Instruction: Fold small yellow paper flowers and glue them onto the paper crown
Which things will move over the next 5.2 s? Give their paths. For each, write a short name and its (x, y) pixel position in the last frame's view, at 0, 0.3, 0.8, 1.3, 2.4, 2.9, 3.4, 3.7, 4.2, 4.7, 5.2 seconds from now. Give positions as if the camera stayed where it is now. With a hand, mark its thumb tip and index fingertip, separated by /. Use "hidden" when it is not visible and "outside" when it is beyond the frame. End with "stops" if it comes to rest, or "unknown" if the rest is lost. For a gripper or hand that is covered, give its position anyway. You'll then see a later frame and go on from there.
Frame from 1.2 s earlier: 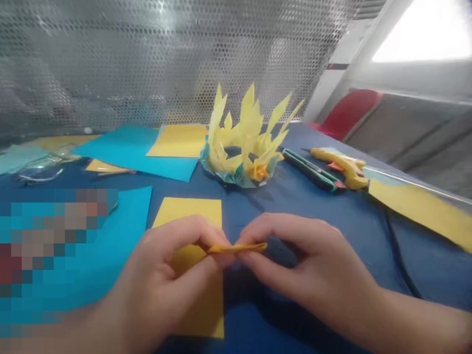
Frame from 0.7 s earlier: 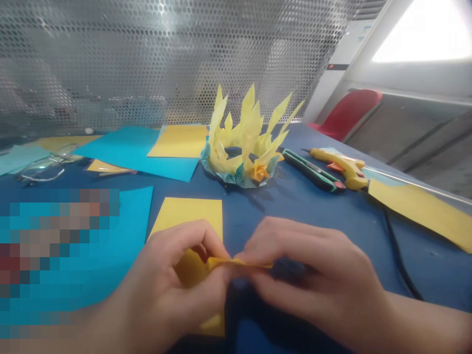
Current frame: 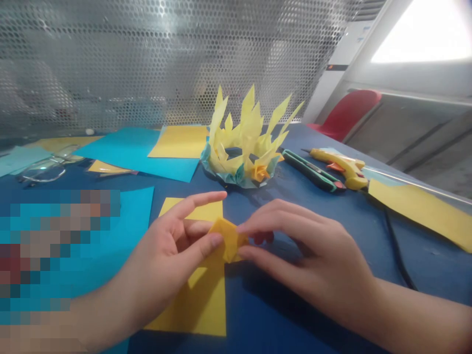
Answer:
small folded yellow paper flower: (229, 241) (228, 245) (229, 244) (229, 243) (230, 242) (226, 241) (224, 253) (223, 251) (223, 245) (236, 231) (238, 230)
left hand: (229, 227)/(224, 193) (231, 235)/(226, 195) (239, 242)/(228, 193) (232, 231)/(227, 189) (231, 229)/(226, 187) (229, 237)/(220, 191) (244, 259)/(233, 211) (236, 248)/(233, 212) (249, 282)/(230, 204) (234, 237)/(219, 202) (234, 242)/(237, 256)
right hand: (240, 247)/(237, 238) (236, 236)/(236, 232) (236, 237)/(241, 232) (239, 238)/(245, 233) (238, 238)/(244, 235) (235, 242)/(241, 241) (226, 263)/(239, 244) (228, 264)/(241, 259) (230, 251)/(239, 250) (226, 262)/(238, 254) (225, 261)/(236, 259)

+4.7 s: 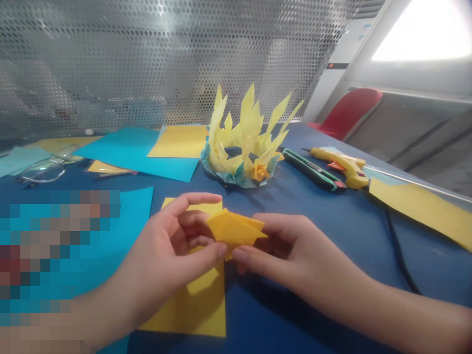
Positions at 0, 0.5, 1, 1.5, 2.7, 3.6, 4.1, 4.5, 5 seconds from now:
small folded yellow paper flower: (235, 231) (237, 230) (240, 230) (239, 234) (243, 262) (243, 258) (244, 259) (243, 260) (246, 264)
left hand: (233, 237)/(218, 202) (233, 242)/(235, 257) (240, 249)/(255, 244) (237, 241)/(242, 259) (228, 247)/(221, 288) (238, 253)/(239, 277) (238, 251)/(240, 278) (235, 251)/(234, 274) (239, 255)/(238, 281)
right hand: (225, 264)/(237, 255) (223, 262)/(235, 260) (229, 250)/(235, 261) (234, 250)/(233, 212) (247, 247)/(251, 234) (233, 245)/(251, 255) (234, 247)/(257, 255) (235, 250)/(262, 257) (237, 251)/(264, 258)

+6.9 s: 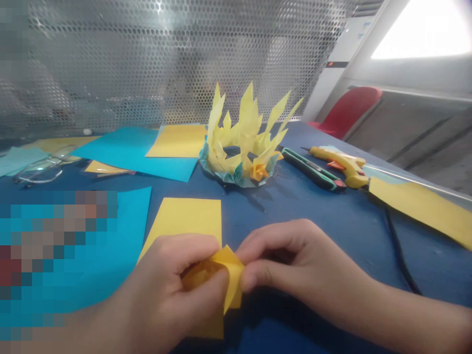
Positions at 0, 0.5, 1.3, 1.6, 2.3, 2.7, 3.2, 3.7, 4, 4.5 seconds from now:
small folded yellow paper flower: (224, 273) (224, 281) (231, 257) (228, 261) (224, 256) (227, 254) (219, 245) (227, 241) (228, 248) (225, 243)
left hand: (222, 263)/(207, 296) (259, 302)/(212, 300) (240, 257)/(214, 286) (243, 276)/(213, 294) (242, 271)/(243, 274) (243, 264)/(236, 264) (245, 259)/(241, 261) (240, 242)/(231, 266) (237, 262)/(233, 264) (225, 267)/(231, 266)
right hand: (231, 294)/(237, 280) (225, 268)/(241, 277) (234, 254)/(251, 274) (232, 251)/(252, 276) (242, 248)/(246, 249) (246, 270)/(259, 262) (244, 255)/(235, 260) (247, 278)/(251, 281) (249, 278)/(275, 274) (238, 262)/(245, 244)

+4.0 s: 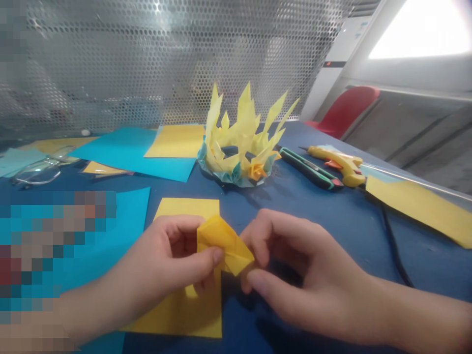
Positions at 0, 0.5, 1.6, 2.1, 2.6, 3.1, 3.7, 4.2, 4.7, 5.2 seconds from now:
small folded yellow paper flower: (224, 246) (221, 241) (218, 235) (226, 259) (221, 259) (222, 263) (222, 262) (223, 260) (223, 238) (225, 245)
left hand: (232, 259)/(229, 261) (221, 265)/(227, 263) (238, 265)/(241, 256) (230, 275)/(229, 284) (225, 258)/(244, 254) (240, 258)/(236, 271) (230, 253)/(233, 269) (231, 254)/(235, 267) (230, 246)/(228, 243) (228, 246)/(234, 267)
right hand: (244, 274)/(268, 271) (233, 259)/(240, 241) (229, 245)/(234, 228) (237, 252)/(223, 236) (235, 257)/(228, 262) (231, 262)/(240, 256) (230, 248)/(235, 237) (235, 250)/(233, 228) (237, 237)/(246, 233) (248, 244)/(243, 254)

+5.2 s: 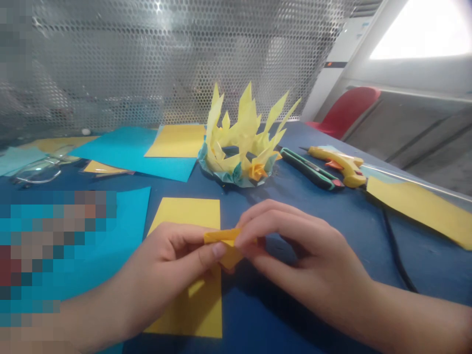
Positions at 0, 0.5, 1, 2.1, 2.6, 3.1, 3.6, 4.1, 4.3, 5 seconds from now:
small folded yellow paper flower: (226, 246) (223, 252) (225, 253) (236, 258) (226, 247) (228, 251) (227, 250) (234, 258) (236, 261) (237, 254)
left hand: (229, 247)/(235, 268) (228, 242)/(229, 272) (227, 241)/(230, 278) (236, 259)/(236, 270) (235, 232)/(213, 230) (231, 235)/(204, 225) (236, 233)/(229, 230) (240, 249)/(226, 237) (239, 251)/(221, 237) (237, 249)/(224, 253)
right hand: (250, 245)/(244, 255) (246, 248)/(234, 257) (246, 241)/(232, 252) (237, 261)/(246, 271) (233, 297)/(234, 258) (233, 308)/(233, 256) (234, 288)/(232, 256) (254, 259)/(232, 258) (243, 264)/(233, 259) (238, 247)/(240, 253)

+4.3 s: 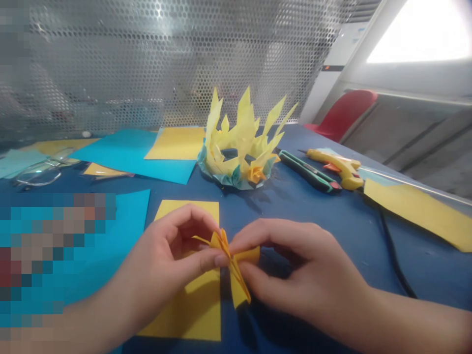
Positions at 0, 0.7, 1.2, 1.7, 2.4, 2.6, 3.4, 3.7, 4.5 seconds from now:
small folded yellow paper flower: (232, 262) (233, 255) (232, 249) (232, 248) (224, 251) (223, 253) (238, 228) (235, 233) (233, 272)
left hand: (235, 252)/(218, 238) (233, 251)/(220, 254) (230, 243)/(217, 244) (231, 249)/(227, 251) (244, 262)/(227, 259) (242, 269)/(225, 257) (227, 239)/(209, 229) (218, 254)/(222, 252) (221, 261)/(224, 270)
right hand: (239, 265)/(229, 260) (234, 248)/(235, 254) (236, 253)/(238, 250) (236, 250)/(235, 226) (226, 255)/(240, 268) (226, 259)/(236, 268) (234, 229)/(233, 199) (233, 234)/(236, 227) (238, 267)/(241, 275)

